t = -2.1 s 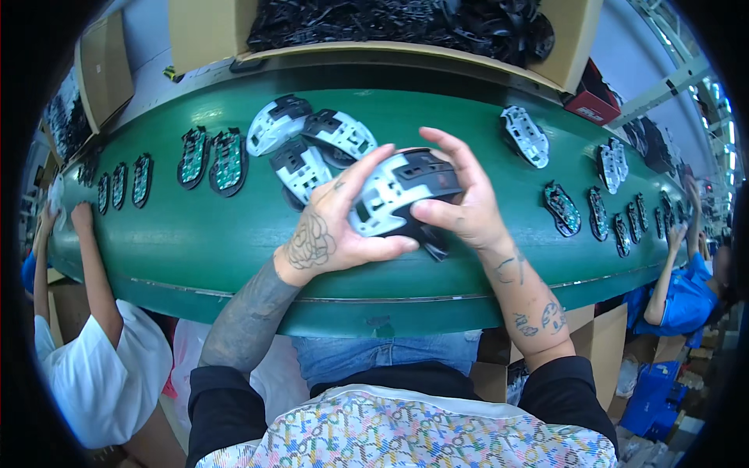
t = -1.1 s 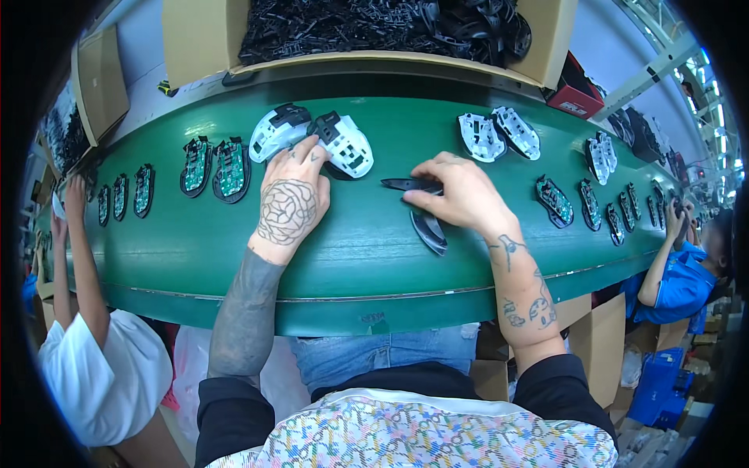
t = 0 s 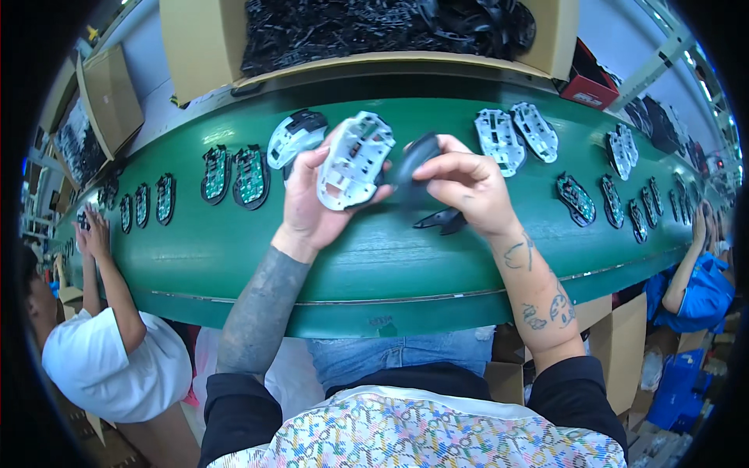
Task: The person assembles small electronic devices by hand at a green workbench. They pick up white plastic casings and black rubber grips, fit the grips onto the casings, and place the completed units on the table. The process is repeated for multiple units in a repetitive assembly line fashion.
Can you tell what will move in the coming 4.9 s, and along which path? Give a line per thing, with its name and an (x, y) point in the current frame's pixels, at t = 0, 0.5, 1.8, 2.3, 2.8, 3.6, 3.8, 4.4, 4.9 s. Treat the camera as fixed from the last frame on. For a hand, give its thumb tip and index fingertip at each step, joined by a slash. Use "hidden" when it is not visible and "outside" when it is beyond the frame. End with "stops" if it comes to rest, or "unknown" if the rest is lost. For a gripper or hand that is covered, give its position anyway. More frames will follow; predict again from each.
white and black mouse casing: (355, 161) (367, 191) (347, 193) (351, 207) (339, 204) (400, 149) (418, 140) (423, 155) (423, 155)
black rubber grip: (414, 167) (403, 181) (388, 212) (385, 236) (376, 218) (412, 144) hidden hidden hidden
black rubber grip: (441, 220) (441, 220) (441, 220) (441, 220) (441, 220) (441, 220) (441, 220) (440, 215) (355, 198)
left hand: (324, 149)/(358, 122) (386, 229)/(387, 151) (375, 243)/(346, 148) (367, 263)/(352, 162) (363, 245)/(344, 158) (352, 207)/(338, 158) (333, 203)/(310, 161) (332, 213)/(308, 164) (300, 182)/(322, 156)
right hand: (429, 186)/(414, 172) (421, 185)/(423, 133) (410, 201)/(401, 125) (413, 233)/(397, 154) (368, 239)/(365, 145) (387, 163)/(438, 97) (414, 149)/(443, 98) (466, 235)/(458, 200) (389, 222)/(377, 195)

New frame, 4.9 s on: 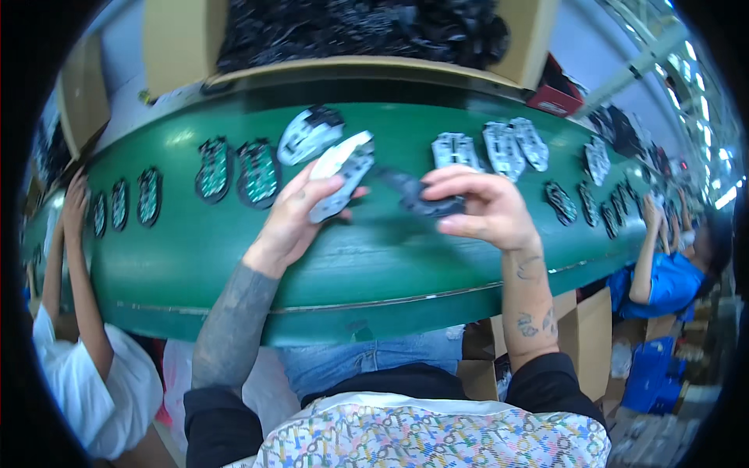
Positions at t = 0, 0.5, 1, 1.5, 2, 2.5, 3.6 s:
white and black mouse casing: (342, 175) (352, 195) (347, 196) (352, 192) (344, 187) (355, 201) (340, 197)
black rubber grip: (421, 195) (371, 185) (366, 198) (368, 200) (362, 191) (378, 219) (359, 210)
left hand: (337, 178)/(349, 153) (363, 223)/(359, 168) (374, 239)/(372, 174) (363, 232)/(362, 167) (358, 225)/(334, 154) (357, 250)/(341, 162) (346, 244)/(323, 156)
right hand: (440, 220)/(428, 194) (397, 174)/(386, 165) (398, 177)/(389, 166) (397, 170)/(384, 162) (386, 177)/(383, 146) (400, 219)/(378, 140) (343, 224)/(368, 128)

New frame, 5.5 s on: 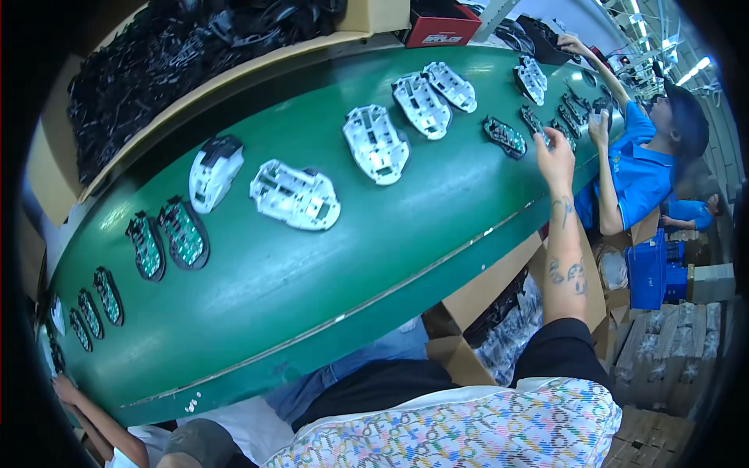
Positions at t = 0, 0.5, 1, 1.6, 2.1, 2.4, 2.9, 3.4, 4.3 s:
white and black mouse casing: (215, 173) (215, 173) (215, 173) (162, 247) (222, 256) (230, 252) (223, 251) (208, 249) (218, 271)
black rubber grip: hidden hidden hidden (391, 104) (224, 238) (234, 261) (227, 265) (224, 253) (243, 289)
right hand: (539, 133)/(547, 128) (564, 89)/(569, 94) (571, 85)/(580, 90) (425, 95)/(417, 56) (226, 230)/(210, 177) (235, 243)/(222, 185) (229, 248)/(215, 190) (234, 229)/(226, 204) (249, 280)/(213, 202)

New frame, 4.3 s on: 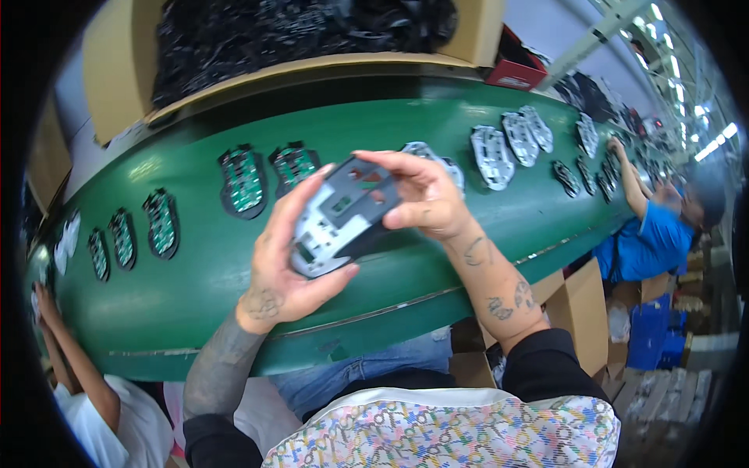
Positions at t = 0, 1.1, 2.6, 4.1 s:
white and black mouse casing: (343, 216) (380, 196) (378, 106) (378, 106)
black rubber grip: (369, 238) (410, 206) hidden hidden
left hand: (345, 269)/(315, 175) (380, 264)/(336, 185) (310, 232)/(297, 195) (295, 262)/(282, 215)
right hand: (385, 228)/(356, 155) (380, 225)/(378, 141) (414, 180)/(418, 137) (550, 89)/(557, 78)

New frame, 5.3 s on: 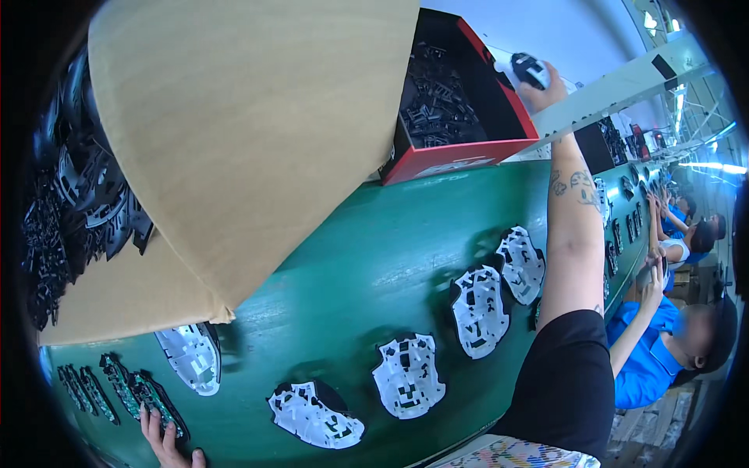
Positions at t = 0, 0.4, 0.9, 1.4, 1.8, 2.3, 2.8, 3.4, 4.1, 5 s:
stack of white and black mouse casings: (530, 71) (563, 94) (603, 129) outside (164, 466) (147, 462) (130, 441) (127, 440) (127, 428) (147, 461)
black rubber grip: hidden hidden hidden hidden hidden hidden hidden (482, 346) (488, 326) (159, 371)
left hand: (192, 452)/(165, 420) (195, 451)/(169, 422) (198, 448)/(169, 417) outside/(192, 428) outside/(157, 433) (130, 467)/(141, 431) (111, 455)/(117, 405) (108, 454)/(110, 403) (103, 438)/(110, 399) (130, 464)/(139, 434)
right hand: (522, 84)/(545, 63) (564, 104)/(580, 106) (588, 126)/(616, 129) outside outside (574, 358)/(561, 338) (574, 380)/(555, 353) (531, 387)/(536, 378) (464, 362)/(497, 344) (177, 448)/(159, 420)

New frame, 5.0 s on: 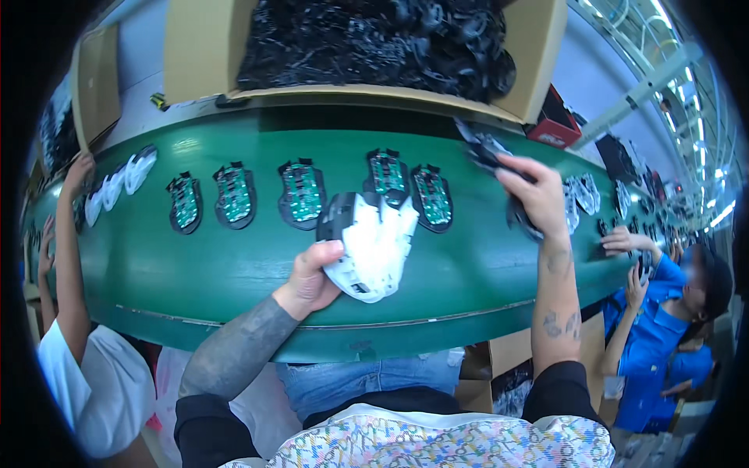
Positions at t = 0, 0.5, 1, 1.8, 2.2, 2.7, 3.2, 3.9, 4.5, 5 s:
stack of white and black mouse casings: (369, 246) (370, 245) (356, 248) (334, 264) (342, 247) (329, 291) (329, 291) (329, 291) hidden hidden
black rubber grip: (486, 150) (336, 36) hidden hidden hidden hidden hidden hidden hidden hidden
black rubber grip: (518, 215) hidden hidden (606, 233) (441, 161) (416, 191) (419, 227) (375, 234) (390, 251) (378, 269)
white and black mouse casing: hidden hidden hidden hidden hidden (310, 194) (351, 210) (353, 222) (357, 230) (353, 244)
left hand: (334, 244)/(370, 222) (350, 251)/(376, 220) (312, 251)/(352, 237) (330, 300)/(346, 226) (345, 285)/(317, 199) (332, 229)/(305, 143) (356, 258)/(354, 171) (359, 271)/(352, 181) (357, 283)/(336, 195) (346, 295)/(339, 203)
right hand: (504, 172)/(502, 154) (359, 42)/(353, 33) (381, 79)/(383, 62) (600, 232)/(599, 233) (443, 174)/(441, 137) (428, 176)/(415, 164) (440, 213)/(434, 178) (391, 214)/(402, 179) (392, 252)/(386, 169) (392, 270)/(377, 184)

